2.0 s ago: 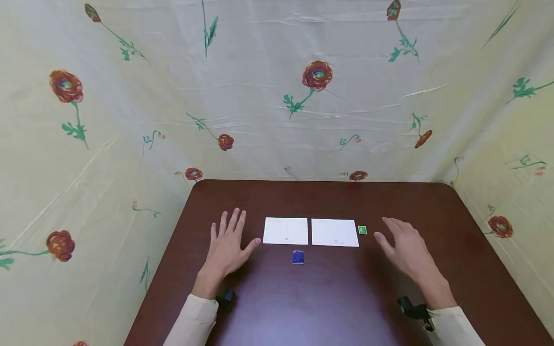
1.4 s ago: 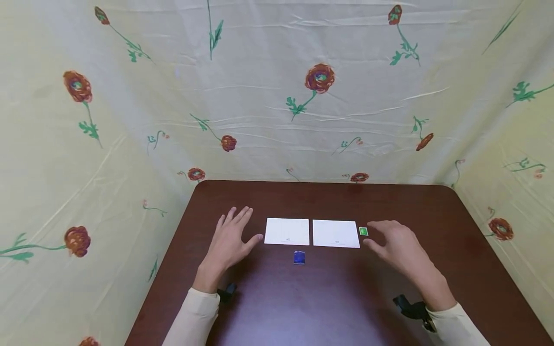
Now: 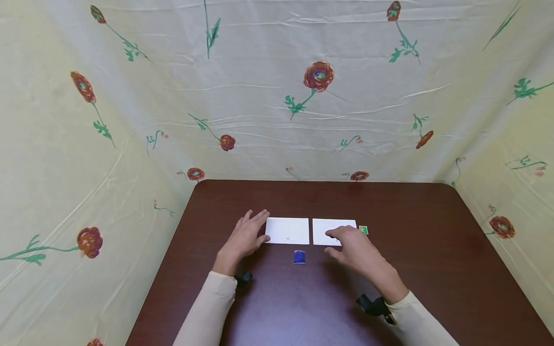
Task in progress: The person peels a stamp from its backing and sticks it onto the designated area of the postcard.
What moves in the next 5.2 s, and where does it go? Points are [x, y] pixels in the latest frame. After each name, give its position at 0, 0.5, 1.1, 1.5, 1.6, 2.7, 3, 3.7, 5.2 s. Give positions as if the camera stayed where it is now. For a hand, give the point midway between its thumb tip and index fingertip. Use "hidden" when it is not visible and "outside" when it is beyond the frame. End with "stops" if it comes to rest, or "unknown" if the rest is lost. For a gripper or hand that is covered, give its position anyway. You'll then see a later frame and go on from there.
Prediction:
right hand: [318, 241] [309, 247] [302, 252] [297, 258] [295, 257] [294, 252] [294, 251] [291, 252] [288, 250]

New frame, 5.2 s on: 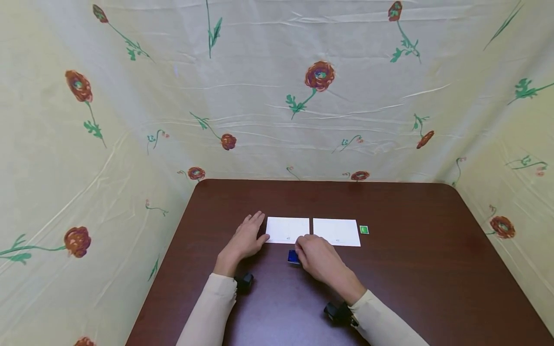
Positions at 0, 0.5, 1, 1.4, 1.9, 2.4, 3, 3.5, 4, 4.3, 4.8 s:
blue stamp: [293, 258] [293, 255] [293, 251] [293, 250] [293, 249] [292, 248] [291, 246] stops
left hand: [258, 224] [259, 223] [264, 224] [268, 226] [277, 235] [282, 242] stops

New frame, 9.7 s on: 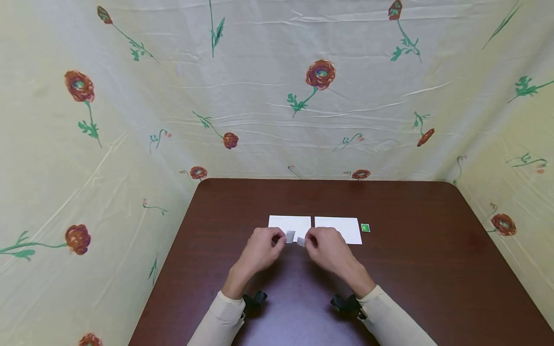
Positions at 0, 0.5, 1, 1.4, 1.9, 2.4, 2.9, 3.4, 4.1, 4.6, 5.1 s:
blue stamp: [290, 236] [290, 237] [290, 237] [289, 239] [289, 238] [290, 239] [291, 239] [293, 240] [292, 244] stops
white stamp backing paper: [301, 241] [296, 252] [294, 262] [296, 264] stops
right hand: [298, 241] [294, 251] [292, 261] [295, 263] [296, 263] [295, 257] [292, 246] stops

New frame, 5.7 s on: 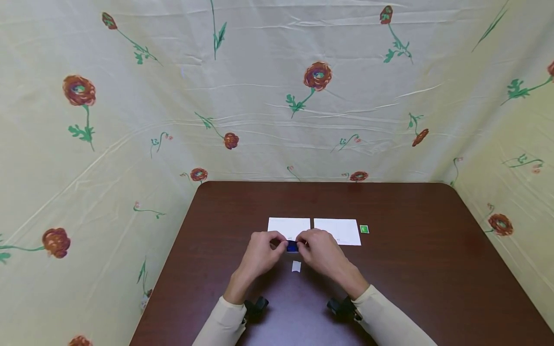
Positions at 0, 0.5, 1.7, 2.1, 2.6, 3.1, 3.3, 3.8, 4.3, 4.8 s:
blue stamp: [292, 246] [294, 241] [298, 217] [299, 210] [301, 209] [302, 210] [302, 212] [303, 216] [304, 220] [305, 221]
left hand: [279, 243] [282, 237] [284, 213] [286, 207] [288, 206] [289, 208] [289, 210] [289, 215] stops
right hand: [289, 243] [292, 238] [295, 215] [296, 210] [298, 208] [298, 209] [298, 211] [299, 214] [301, 219] [301, 219]

